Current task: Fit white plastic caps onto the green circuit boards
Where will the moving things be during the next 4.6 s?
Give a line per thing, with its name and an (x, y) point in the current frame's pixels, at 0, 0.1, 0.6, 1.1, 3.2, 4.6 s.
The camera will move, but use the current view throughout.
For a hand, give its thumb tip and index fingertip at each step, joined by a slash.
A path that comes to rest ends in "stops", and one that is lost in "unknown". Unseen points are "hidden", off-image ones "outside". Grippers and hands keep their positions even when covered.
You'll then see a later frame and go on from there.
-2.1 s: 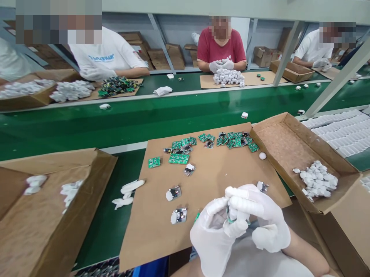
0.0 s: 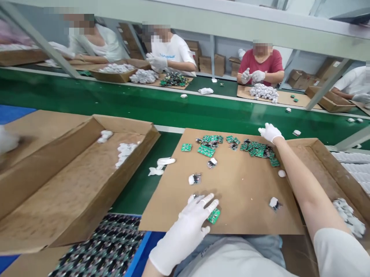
green circuit board: (214, 216) (214, 217) (246, 195) (265, 195) (301, 201) (282, 217)
white plastic cap: hidden hidden hidden (275, 199) (278, 212) (266, 221)
left hand: (201, 223)/(216, 204) (202, 220)/(217, 211) (248, 203)/(242, 182) (254, 203)/(249, 180) (255, 228)/(240, 177) (268, 236)/(257, 201)
right hand: (257, 132)/(260, 128) (267, 130)/(270, 124) (310, 199)/(311, 195) (277, 199)/(275, 190) (262, 216)/(287, 179) (278, 211)/(271, 211)

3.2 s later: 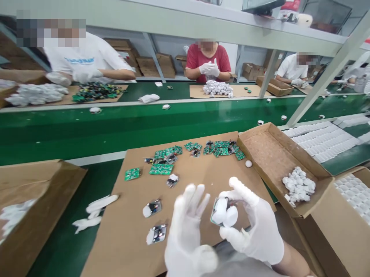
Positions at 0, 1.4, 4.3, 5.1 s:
green circuit board: (221, 212) (219, 229) (213, 226) (213, 229)
white plastic cap: (230, 216) (225, 227) (214, 232) (212, 235)
left hand: (209, 245)/(192, 190) (229, 242)/(218, 207) (201, 246)/(201, 209) (200, 256)/(205, 211)
right hand: (220, 224)/(230, 178) (231, 214)/(229, 214) (240, 261)/(227, 225) (259, 261)/(248, 214)

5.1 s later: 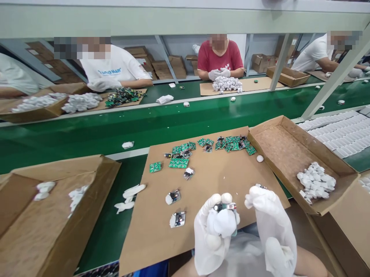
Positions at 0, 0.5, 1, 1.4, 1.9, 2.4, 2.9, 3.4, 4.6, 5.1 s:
green circuit board: (224, 217) (227, 211) (227, 206) (224, 204) (226, 210) (230, 214) (232, 213) (224, 210) (262, 114) (262, 114)
green circuit board: (178, 219) (178, 219) (178, 219) (178, 219) (178, 219) (178, 219) (178, 219) (178, 219) (180, 219) (197, 203)
white plastic cap: (224, 222) (226, 215) (230, 208) (230, 204) (231, 211) (235, 216) (235, 214) (232, 209) hidden hidden
left hand: (213, 240)/(216, 201) (215, 228)/(219, 196) (229, 204)/(226, 192) (230, 194)/(228, 194) (227, 203)/(232, 203) (233, 208)/(230, 204) (236, 212)/(234, 205) (235, 209)/(231, 192) (178, 221)/(173, 208) unknown
right hand: (269, 250)/(257, 205) (253, 220)/(242, 201) (237, 213)/(226, 193) (236, 228)/(230, 183) (236, 230)/(228, 195) (234, 219)/(233, 206) (240, 227)/(233, 207) (227, 221)/(224, 195) (242, 127)/(242, 116) (307, 154)/(307, 149)

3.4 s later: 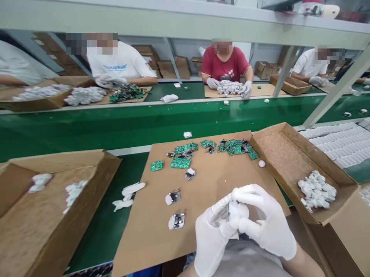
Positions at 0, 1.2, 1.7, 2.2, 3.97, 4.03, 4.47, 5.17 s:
green circuit board: (236, 213) (276, 122) stops
green circuit board: (177, 221) (179, 221) (197, 205) (215, 190) (236, 212) (236, 211) (230, 207) (226, 220)
white plastic cap: hidden hidden hidden hidden (239, 212) (238, 211) (232, 205) (227, 222)
left hand: (241, 213)/(236, 195) (178, 223)/(173, 209) unknown
right hand: (232, 225)/(232, 198) (247, 132)/(248, 121) (309, 162)/(309, 158) unknown

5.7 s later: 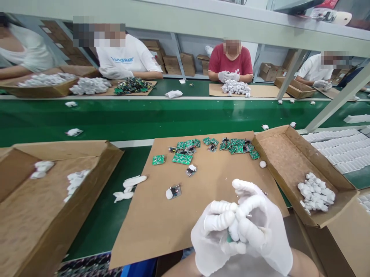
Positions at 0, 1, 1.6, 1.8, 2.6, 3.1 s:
green circuit board: (233, 229) (240, 223) (237, 212) (239, 205) (244, 210) (238, 211)
white plastic cap: (235, 229) (239, 226) (232, 216) (235, 207) (245, 212) (239, 213)
left hand: (247, 255)/(232, 218) (238, 241)/(229, 211) (239, 204)/(235, 199) (242, 198)/(237, 193) (247, 224)/(232, 193) (228, 224)/(214, 204)
right hand: (236, 215)/(236, 220) (249, 256)/(245, 208) (237, 221)/(228, 228) (231, 220)/(235, 219) (249, 226)/(256, 196) (241, 228)/(251, 194)

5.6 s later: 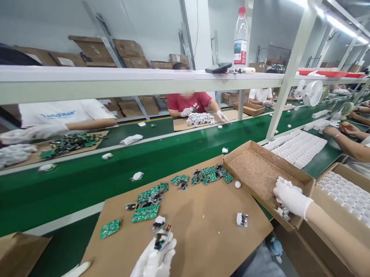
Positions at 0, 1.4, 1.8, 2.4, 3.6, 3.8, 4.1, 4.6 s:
green circuit board: hidden (206, 232) (195, 248) (196, 254) (200, 255) (207, 248) (207, 250) (196, 268)
white plastic cap: hidden (237, 220) (210, 244) (207, 252) (202, 255) (207, 253) (208, 252) (200, 263)
right hand: (274, 195)/(273, 188) (234, 222)/(230, 218) (215, 242)/(208, 229) (212, 271)/(203, 245) (203, 265)/(193, 254) (209, 267)/(206, 267) (205, 262)/(206, 255) (210, 264)/(208, 258)

